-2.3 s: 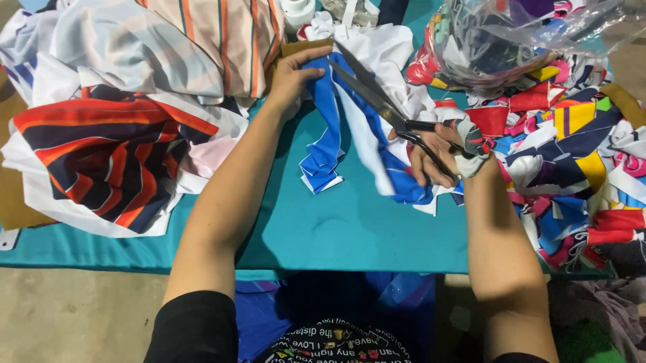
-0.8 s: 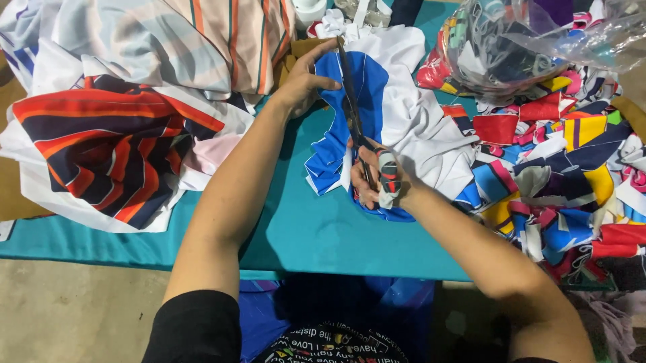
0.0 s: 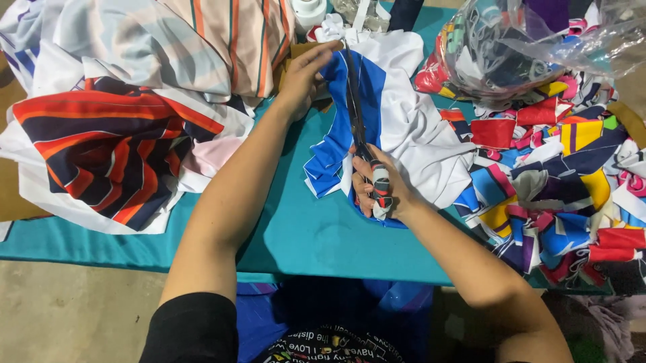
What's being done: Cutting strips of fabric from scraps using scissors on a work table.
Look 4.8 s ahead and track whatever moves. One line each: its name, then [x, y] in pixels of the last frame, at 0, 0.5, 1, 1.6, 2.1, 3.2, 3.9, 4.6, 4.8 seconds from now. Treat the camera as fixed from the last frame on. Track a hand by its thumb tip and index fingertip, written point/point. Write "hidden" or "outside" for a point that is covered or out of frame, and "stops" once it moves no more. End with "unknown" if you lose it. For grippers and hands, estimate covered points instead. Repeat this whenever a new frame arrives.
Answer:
large black tailor's scissors: [359, 136] [357, 135] [359, 136] [359, 136] [357, 134] [356, 137] [354, 135] [414, 140] [441, 103]
left hand: [332, 59]/[339, 43] [336, 67]/[335, 42] [341, 84]/[340, 42] [343, 86]/[341, 43] [338, 70]/[339, 42] [338, 83]/[341, 44] [335, 77]/[338, 45] [316, 55]/[331, 48] [327, 62]/[340, 55]
right hand: [355, 158]/[347, 154] [358, 158]/[347, 154] [363, 153]/[349, 151] [354, 158]/[347, 154] [349, 162]/[347, 153] [357, 156]/[348, 155] [346, 164]/[345, 156] [429, 185]/[411, 155] [427, 147]/[424, 105]

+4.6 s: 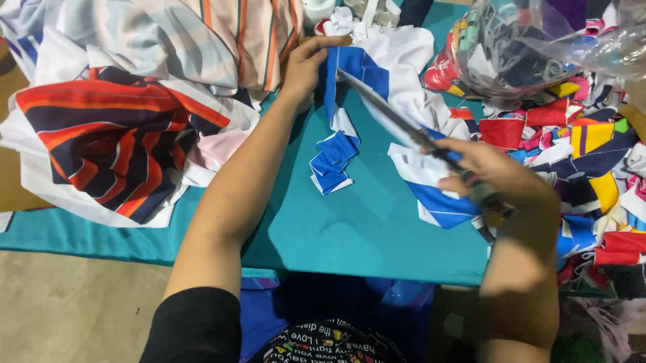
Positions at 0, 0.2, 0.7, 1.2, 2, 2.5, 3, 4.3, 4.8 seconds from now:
large black tailor's scissors: [422, 139] [453, 103] [411, 78] [427, 74] [436, 73] [462, 78] [461, 82] [417, 78] [415, 71]
blue and white fabric scrap: [406, 111] [397, 120] [381, 115] [389, 117] [379, 124] [389, 132] [391, 136] [379, 121] [381, 118]
left hand: [323, 49]/[339, 43] [335, 57]/[349, 50] [340, 62]/[349, 45] [361, 79]/[361, 74] [325, 118]/[317, 116] [403, 93]/[390, 77] [410, 90]/[416, 84] [334, 108]/[319, 101] [358, 48]/[360, 41]
right hand: [436, 185]/[418, 154] [437, 147]/[434, 104] [388, 114]/[419, 78] [414, 118]/[438, 79] [406, 108]/[444, 79] [421, 107]/[469, 79] [416, 112]/[464, 84] [395, 116]/[426, 78] [392, 120]/[425, 78]

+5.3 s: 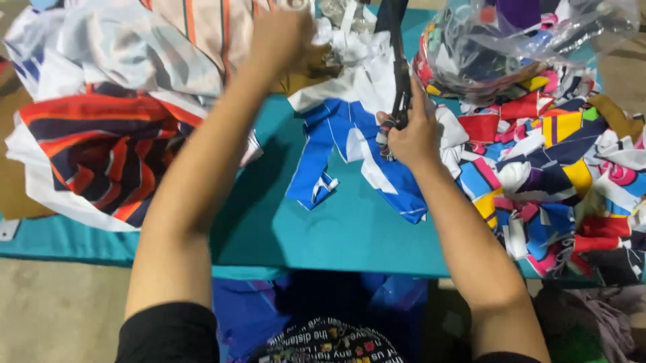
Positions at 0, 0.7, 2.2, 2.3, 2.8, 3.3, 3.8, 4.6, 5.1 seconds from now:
large black tailor's scissors: [401, 73] [393, 79] [369, 115] [363, 128] [370, 196] [352, 195] [335, 175] stops
blue and white fabric scrap: [365, 119] [361, 125] [357, 122] [379, 119] [383, 135] stops
left hand: [307, 39]/[299, 46] [326, 120]/[311, 84] [317, 123]/[332, 117] [315, 118]/[330, 106] [315, 114]/[320, 92] [317, 127]/[325, 94] [319, 134]/[315, 81] [322, 139]/[315, 75] [325, 143]/[316, 75]
right hand: [379, 115]/[413, 76] [375, 120]/[404, 81] [370, 147]/[353, 122] [379, 160]/[353, 140] [383, 225]/[360, 203] [372, 223]/[344, 202] [335, 204]/[326, 191] [325, 205]/[324, 191] [326, 205]/[325, 190]

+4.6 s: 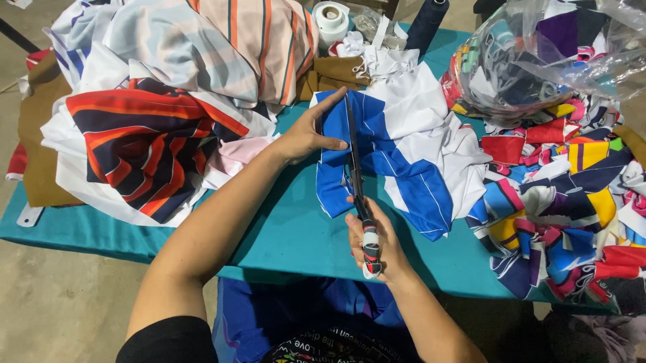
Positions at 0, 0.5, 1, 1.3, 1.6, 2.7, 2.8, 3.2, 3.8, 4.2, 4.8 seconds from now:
large black tailor's scissors: [357, 184] [358, 184] [356, 184] [357, 186] [359, 185] [356, 182] [356, 181] [355, 182] [355, 184] [399, 210] [394, 108]
blue and white fabric scrap: [409, 149] [410, 150] [408, 150] [408, 150] [408, 150] [409, 147] [410, 146] [409, 148] [408, 150] [409, 147] [419, 136]
left hand: [349, 150]/[347, 87] [352, 154]/[348, 88] [348, 124]/[349, 87] [345, 133]/[348, 90] [347, 146]/[346, 89] [349, 144]/[348, 87] [348, 145]/[345, 86] [349, 153]/[347, 87] [334, 111]/[341, 93] [327, 103]/[342, 100] [334, 120]/[351, 115]
right hand: [348, 216]/[347, 201] [349, 216]/[347, 200] [347, 219]/[345, 202] [348, 219]/[345, 203] [350, 215]/[346, 200] [348, 215]/[346, 200] [347, 216]/[346, 199] [347, 216]/[346, 199] [350, 220]/[347, 204] [400, 260]/[407, 216] [373, 151]/[395, 114]

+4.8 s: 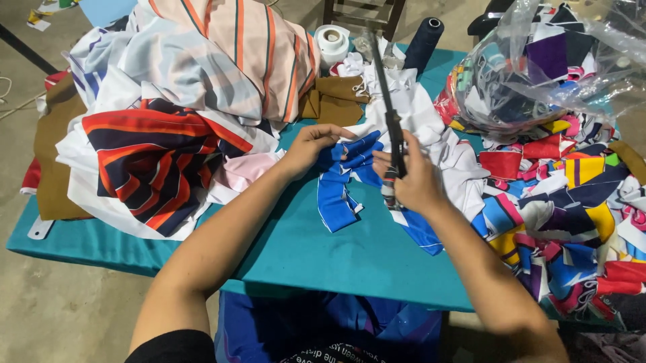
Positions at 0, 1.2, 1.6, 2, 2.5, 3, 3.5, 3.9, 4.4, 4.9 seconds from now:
large black tailor's scissors: [394, 126] [392, 130] [402, 136] [390, 124] [391, 169] [380, 216] [372, 207] [366, 198] [357, 192] [358, 186]
blue and white fabric scrap: [419, 153] [425, 158] [416, 161] [416, 171] [403, 164] [410, 168] stops
left hand: [336, 137]/[353, 132] [332, 147]/[351, 147] [335, 142]/[354, 135] [332, 145]/[350, 140] [335, 141]/[348, 129] [336, 139]/[343, 121] [337, 150]/[342, 115] [342, 132]/[335, 122] [336, 129]/[340, 130] [336, 124]/[343, 128]
right hand: [374, 168]/[395, 132] [374, 170]/[396, 132] [415, 164]/[388, 145] [376, 164]/[383, 140] [400, 191]/[385, 173] [403, 250]/[376, 226] [386, 233]/[368, 214] [374, 225]/[354, 211] [359, 223]/[345, 209] [353, 217]/[346, 203]

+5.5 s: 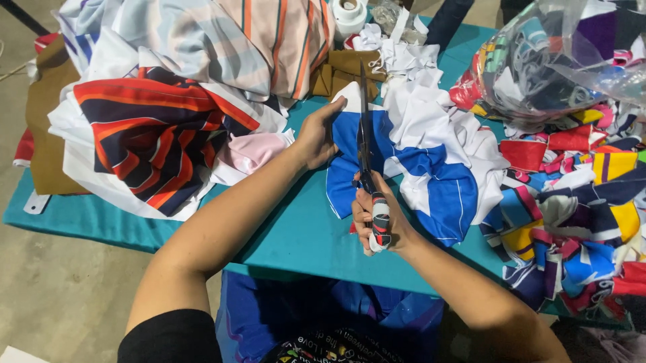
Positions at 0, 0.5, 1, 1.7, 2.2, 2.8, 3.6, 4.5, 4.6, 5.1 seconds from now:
large black tailor's scissors: [365, 161] [364, 160] [363, 166] [363, 162] [364, 160] [364, 158] [362, 158] [421, 137] [421, 137] [426, 139]
blue fabric strip with white end: hidden hidden hidden hidden hidden hidden hidden [344, 172] [344, 173] [348, 191]
left hand: [345, 97]/[349, 102] [345, 97]/[350, 102] [347, 94]/[348, 93] [345, 96]/[348, 94] [347, 96]/[347, 93] [348, 96]/[347, 95] [347, 98]/[343, 101] [358, 107]/[363, 103] [361, 114]/[368, 107] [383, 140]/[394, 135]
right hand: [357, 191]/[354, 180] [356, 191]/[354, 180] [354, 189]/[352, 181] [355, 190]/[348, 182] [355, 188]/[350, 179] [355, 186]/[350, 176] [352, 187]/[349, 179] [429, 184]/[434, 145] [431, 185]/[437, 149] [364, 165]/[365, 139]

